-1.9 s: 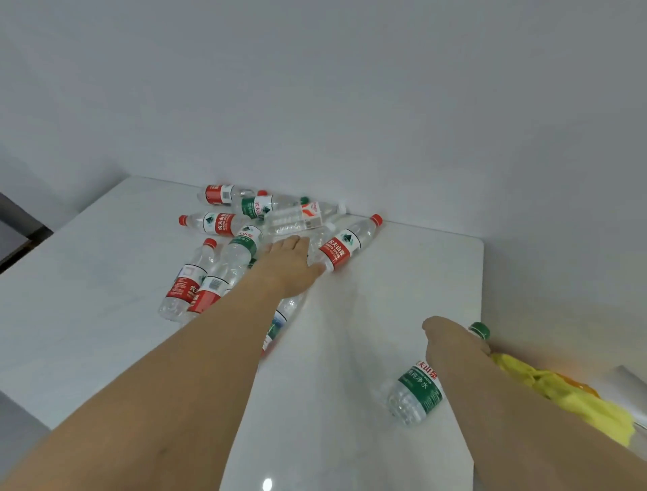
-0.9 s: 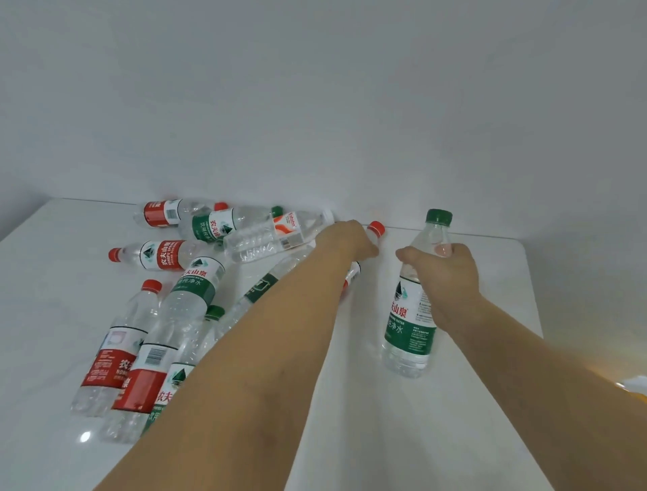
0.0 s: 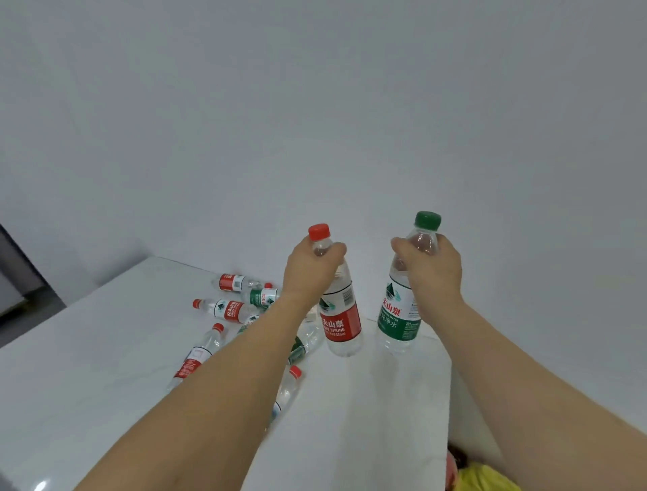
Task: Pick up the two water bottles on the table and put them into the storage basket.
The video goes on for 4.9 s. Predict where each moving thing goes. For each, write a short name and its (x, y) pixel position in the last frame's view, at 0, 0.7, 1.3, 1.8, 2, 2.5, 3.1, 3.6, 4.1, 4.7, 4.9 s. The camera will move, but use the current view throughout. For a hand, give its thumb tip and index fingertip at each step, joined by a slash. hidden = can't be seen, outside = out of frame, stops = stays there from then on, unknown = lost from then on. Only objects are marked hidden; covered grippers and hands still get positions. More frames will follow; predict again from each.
green-cap water bottle with green and white label: (406, 286) (69, 154) outside outside outside outside outside outside outside outside outside
red-cap water bottle with red and white label: (337, 296) (21, 148) outside outside outside outside outside outside outside outside outside
left hand: (340, 247)/(334, 253) (37, 20)/(66, 53) outside outside outside outside outside outside outside outside outside
right hand: (395, 240)/(406, 243) (107, 49)/(145, 60) outside outside outside outside outside outside outside outside outside

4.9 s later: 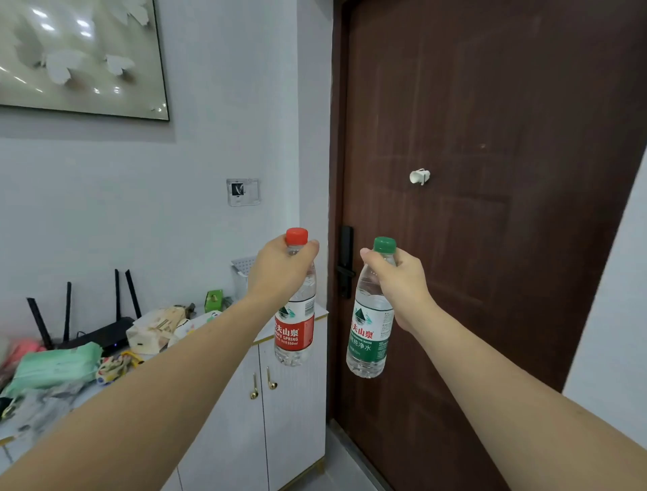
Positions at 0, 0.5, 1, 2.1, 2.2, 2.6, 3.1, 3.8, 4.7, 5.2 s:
green-cap water bottle with green and white label: (372, 311) (330, 256) (295, 231) (285, 254) (285, 256) stops
red-cap water bottle with red and white label: (294, 301) (290, 250) (267, 228) (268, 249) (269, 250) (270, 254) (274, 255) (272, 259) (272, 259) hidden
left hand: (315, 238)/(309, 256) (303, 222)/(297, 233) (284, 210)/(276, 220) (274, 245)/(270, 250) (276, 248)/(272, 253) (276, 263)/(271, 258) (278, 265)/(275, 261) (282, 234)/(273, 225) (358, 233)/(359, 217) (438, 265)/(438, 241)
right hand: (363, 249)/(364, 258) (322, 221)/(323, 223) (294, 206)/(295, 207) (279, 240)/(281, 239) (279, 242)/(280, 241) (278, 248)/(280, 247) (279, 248)/(282, 245) (297, 235)/(303, 227) (383, 243)/(398, 225) (485, 287)/(505, 266)

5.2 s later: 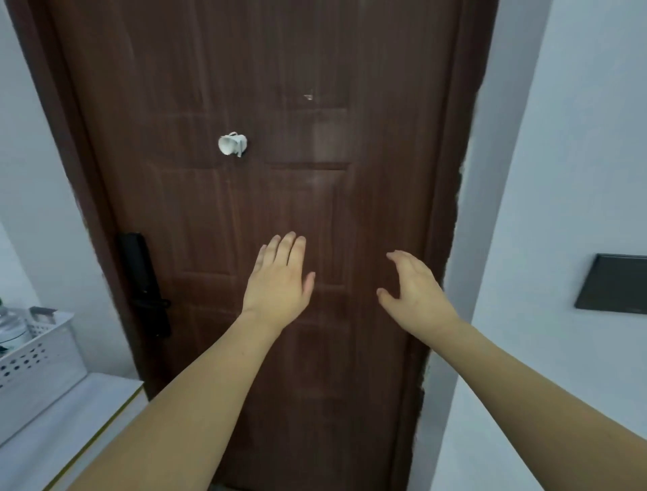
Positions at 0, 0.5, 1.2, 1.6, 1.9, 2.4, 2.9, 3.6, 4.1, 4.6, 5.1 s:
left hand: (310, 272)/(298, 238) (425, 302)/(416, 263) outside/(631, 322) outside outside outside outside outside outside outside outside
right hand: (379, 287)/(389, 251) (459, 320)/(455, 281) outside outside outside outside outside outside outside outside outside

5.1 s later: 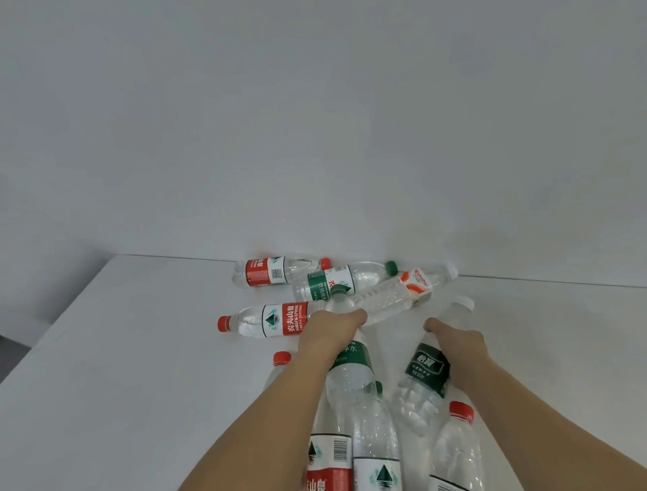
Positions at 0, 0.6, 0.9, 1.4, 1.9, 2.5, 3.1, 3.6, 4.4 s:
green-cap water bottle with green and white label: (348, 349) (189, 157) hidden hidden hidden hidden outside outside outside
white-cap water bottle with dark green label: (432, 364) hidden hidden hidden hidden hidden outside outside outside
left hand: (365, 315)/(343, 323) (236, 11)/outside unknown

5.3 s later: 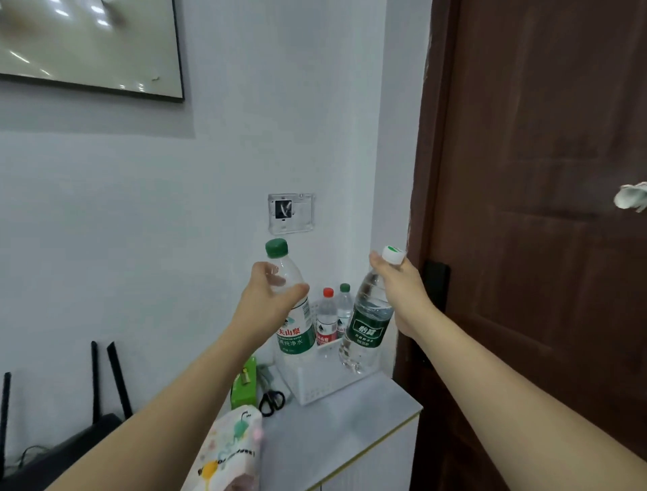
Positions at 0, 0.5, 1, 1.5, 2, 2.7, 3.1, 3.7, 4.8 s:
green-cap water bottle with green and white label: (290, 304) (294, 280) (292, 289) (286, 284) (296, 289) (292, 329) (290, 325) (290, 325) hidden
white-cap water bottle with dark green label: (371, 314) (328, 298) (310, 316) (308, 325) (309, 324) (309, 324) (309, 324) (309, 324) hidden
left hand: (303, 283)/(279, 268) (296, 269)/(278, 261) (294, 281)/(278, 275) (286, 279)/(272, 273) (297, 278)/(280, 268) (296, 321)/(282, 308) (298, 319)/(277, 302) (385, 320)/(381, 294) unknown
right hand: (370, 252)/(373, 255) (319, 264)/(321, 268) (297, 291)/(300, 290) (295, 302)/(299, 295) (317, 303)/(316, 285) (321, 325)/(323, 307) (331, 323)/(331, 304) (438, 337)/(450, 309) unknown

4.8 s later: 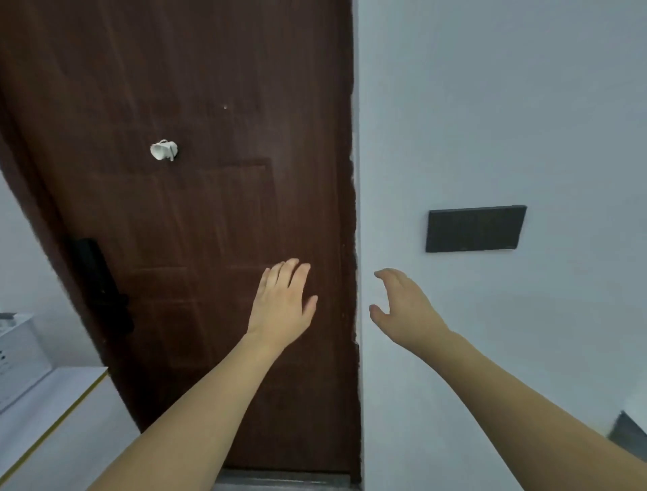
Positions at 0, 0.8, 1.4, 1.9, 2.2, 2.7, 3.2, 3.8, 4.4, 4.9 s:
left hand: (314, 294)/(305, 263) (530, 307)/(509, 274) outside outside outside outside outside outside outside outside
right hand: (369, 303)/(376, 270) (635, 327)/(620, 288) outside outside outside outside outside outside outside outside

